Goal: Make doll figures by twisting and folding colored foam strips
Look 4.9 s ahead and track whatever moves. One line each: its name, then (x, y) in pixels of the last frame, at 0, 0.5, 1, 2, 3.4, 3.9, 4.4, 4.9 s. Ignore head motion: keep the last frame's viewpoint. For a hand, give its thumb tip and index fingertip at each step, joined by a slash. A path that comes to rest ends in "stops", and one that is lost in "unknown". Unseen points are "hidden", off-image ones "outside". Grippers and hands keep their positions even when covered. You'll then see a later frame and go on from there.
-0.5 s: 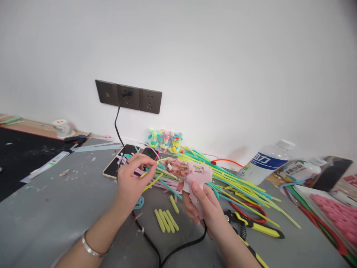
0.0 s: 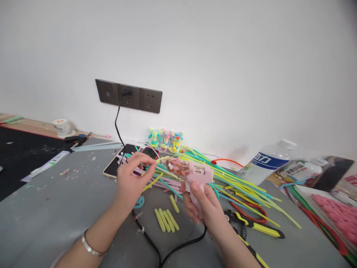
right hand: (192, 180)/(180, 194) (191, 181)/(181, 196) (191, 180)/(185, 195) (190, 183)/(182, 193) (194, 179)/(197, 207) stops

